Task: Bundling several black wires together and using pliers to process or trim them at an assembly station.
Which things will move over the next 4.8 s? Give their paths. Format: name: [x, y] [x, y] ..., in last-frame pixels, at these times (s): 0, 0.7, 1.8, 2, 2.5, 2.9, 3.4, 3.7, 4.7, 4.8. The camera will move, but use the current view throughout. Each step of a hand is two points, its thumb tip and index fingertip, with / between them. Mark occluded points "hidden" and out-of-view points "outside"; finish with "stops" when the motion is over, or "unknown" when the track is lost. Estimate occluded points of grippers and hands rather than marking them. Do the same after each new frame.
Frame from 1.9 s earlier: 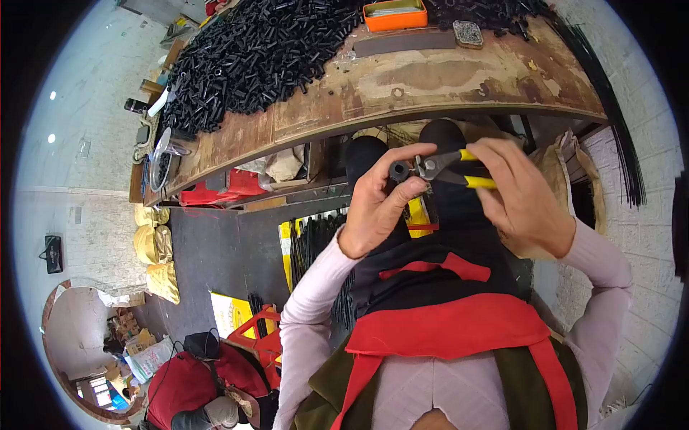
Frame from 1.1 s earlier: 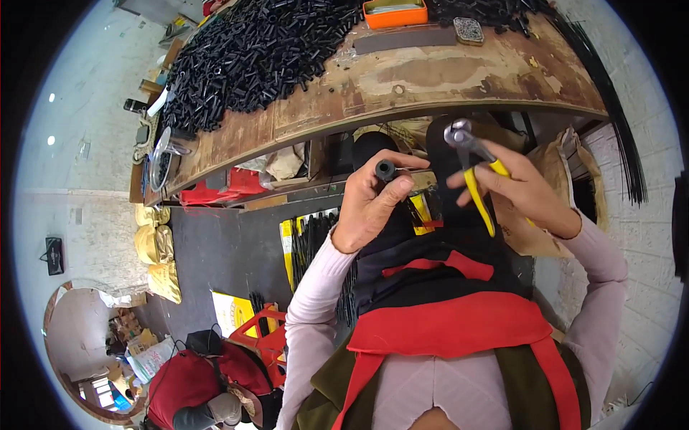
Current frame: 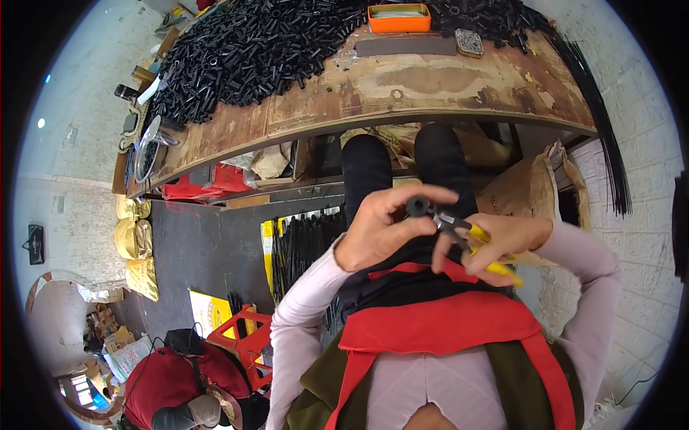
yellow-handled end-cutting pliers: [469, 235] [449, 197] [466, 41] [473, 32] [492, 21] [499, 25] [493, 126] [472, 147] [439, 130] [459, 163]
black wire assembly with plastic hub: [418, 207] [393, 182] [398, 136] [405, 140] [411, 171] [417, 176] [428, 147] [411, 158] [390, 150] [385, 148]
left hand: [433, 218]/[440, 187] [415, 191]/[411, 181] [408, 134]/[416, 131] [414, 142]/[421, 135] [423, 175]/[431, 162] [429, 179]/[435, 165] [423, 147]/[440, 127] [403, 156]/[432, 147] [382, 147]/[410, 121] [381, 147]/[414, 132]
right hand: [468, 267]/[446, 242] [462, 214]/[457, 204] [478, 50]/[478, 45] [476, 43]/[483, 45] [476, 29]/[477, 33] [478, 33]/[475, 35] [454, 150]/[452, 135] [438, 165]/[434, 154] [443, 157]/[446, 158] [461, 178]/[461, 183]

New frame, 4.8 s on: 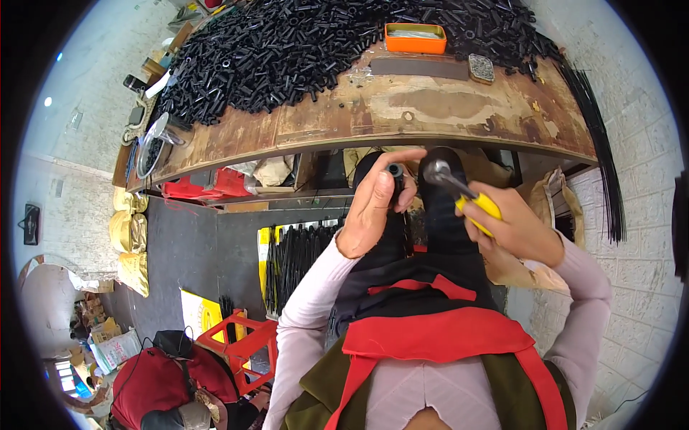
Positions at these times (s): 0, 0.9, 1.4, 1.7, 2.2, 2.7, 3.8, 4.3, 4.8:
yellow-handled end-cutting pliers: [465, 193] [464, 211] [466, 210] [461, 213] [475, 209] [461, 101] [464, 112] stops
black wire assembly with plastic hub: [395, 173] [408, 182] [413, 185] [409, 192] [424, 192] [197, 259] hidden hidden hidden
bundle of black wires: hidden hidden hidden hidden hidden hidden hidden [595, 127] [614, 130]
left hand: [392, 173]/[423, 158] [398, 180]/[427, 191] [405, 185]/[427, 195] [403, 194]/[419, 201] [421, 194]/[437, 199] [132, 201]/[149, 215] [445, 217]/[453, 214] [458, 217]/[465, 215] [451, 225]/[458, 222]
right hand: [465, 207]/[464, 211] [470, 231]/[453, 213] [469, 220]/[463, 228] [462, 228]/[471, 240] [479, 226]/[472, 218] [469, 112]/[467, 94] [581, 140]/[582, 142] [596, 140]/[596, 139] [609, 125]/[611, 127]

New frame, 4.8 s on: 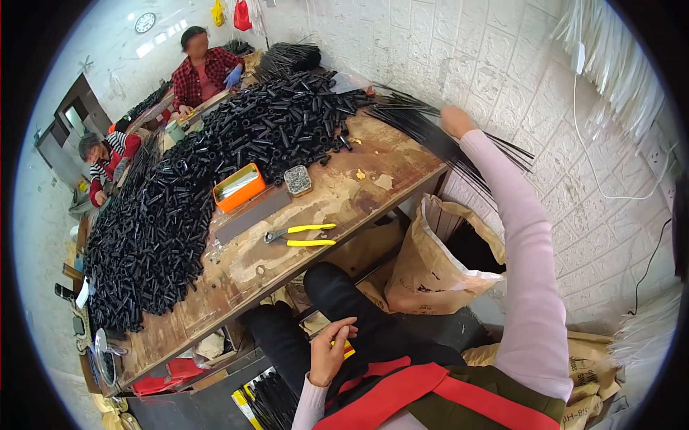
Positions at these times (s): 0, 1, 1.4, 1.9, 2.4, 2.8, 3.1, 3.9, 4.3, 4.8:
bundle of black wires: [450, 119] [231, 177] [170, 289] [195, 292] [195, 291] [217, 268] [200, 272] [242, 295] [245, 297] [260, 282]
left hand: [347, 328]/[353, 321] [244, 251]/[268, 241] [194, 316]/[217, 320] [217, 324]/[236, 316] [214, 311]/[231, 303] [237, 280]/[245, 270] [225, 300]/[234, 286] [232, 298]/[263, 284] [229, 292]/[256, 274] [224, 236]/[251, 230]
right hand: [442, 120]/[446, 119] [221, 154]/[217, 160] [171, 221]/[181, 248] [188, 123]/[181, 135] [250, 99]/[244, 107] [217, 166]/[212, 175] [237, 174]/[240, 191] [187, 233]/[182, 249] [193, 260]/[186, 257] [278, 322]/[272, 319]

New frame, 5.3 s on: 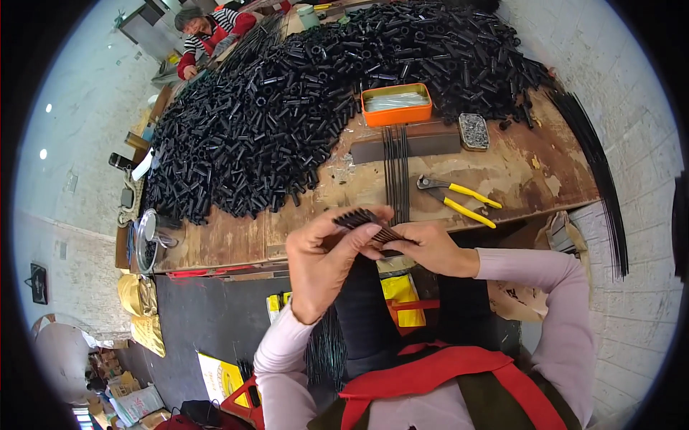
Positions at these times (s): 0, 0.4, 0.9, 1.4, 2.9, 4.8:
bundle of black wires: [396, 204] [395, 208] [393, 197] [390, 196] [394, 236] [403, 205]
left hand: [369, 231]/[373, 211] [393, 239]/[395, 216] [399, 243]/[403, 216] [409, 245]/[414, 212] [391, 215]/[396, 191] [413, 251]/[414, 201]
right hand: [387, 248]/[382, 238] [396, 253]/[389, 237] [411, 129]/[406, 125] [400, 92]/[399, 92] [440, 213]/[418, 204] [447, 151]/[440, 144]

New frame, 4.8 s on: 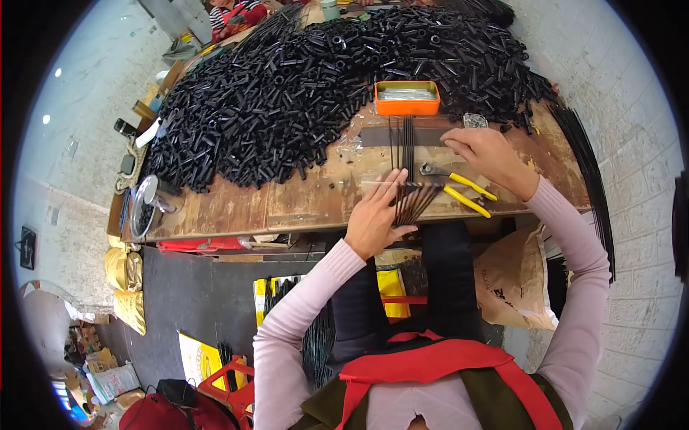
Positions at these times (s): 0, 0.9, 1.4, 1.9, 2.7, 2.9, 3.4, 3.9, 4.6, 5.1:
bundle of black wires: [408, 188] [408, 184] [405, 189] [405, 191] [405, 194] [405, 194] [404, 191] [405, 185] [402, 232] [404, 231]
thin silver tie wire: [404, 184] [417, 234] [415, 243] [414, 242] [413, 242] [415, 239] [428, 232] [427, 227] [389, 352] [391, 351]
thin silver tie wire: hidden hidden hidden hidden hidden hidden hidden [405, 88] [404, 130] [403, 129]
left hand: [413, 234]/[419, 185] [413, 228]/[423, 179] [397, 219]/[421, 182] unknown
right hand: [454, 142]/[448, 136] [422, 89]/[422, 91] [432, 128]/[431, 125] [432, 134]/[417, 121] [425, 123]/[418, 119] [419, 122]/[412, 119] [412, 115]/[408, 113] [417, 91]/[415, 91] [438, 133]/[424, 126] [436, 133]/[423, 127]

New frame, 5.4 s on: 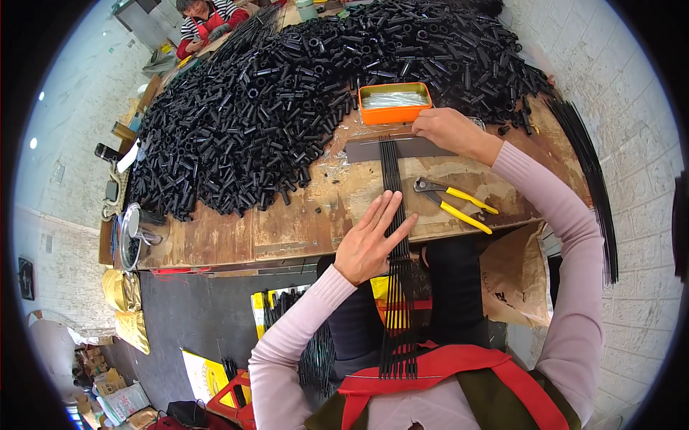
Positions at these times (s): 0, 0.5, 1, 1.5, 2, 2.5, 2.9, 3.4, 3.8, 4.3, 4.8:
bundle of black wires: [398, 253] [399, 252] [400, 250] [398, 213] [510, 242] [550, 243] [477, 261] [419, 270] [417, 264] [410, 255] [408, 263]
thin silver tie wire: [395, 376] [395, 376] [395, 355] [372, 252] hidden hidden hidden hidden hidden hidden hidden
thin silver tie wire: [392, 137] [388, 137] [388, 138] [392, 140] [470, 390] hidden hidden hidden hidden hidden hidden
left hand: [384, 246]/[416, 214] [384, 247]/[416, 214] [386, 245]/[419, 212] [397, 172]/[407, 161] [485, 329]/[494, 322] [412, 268]/[415, 260] [398, 289]/[406, 271] [415, 332]/[417, 313] [403, 326]/[405, 310] [331, 123]/[327, 122] [328, 86]/[326, 89]
right hand: [422, 133]/[417, 132] [415, 134]/[409, 130] [401, 128]/[391, 118] [396, 267]/[382, 262] [553, 151]/[509, 178] [459, 290]/[439, 271] [464, 172]/[444, 203] [417, 289]/[407, 294] [414, 259]/[407, 252] [405, 261]/[399, 255] [404, 269]/[397, 264]

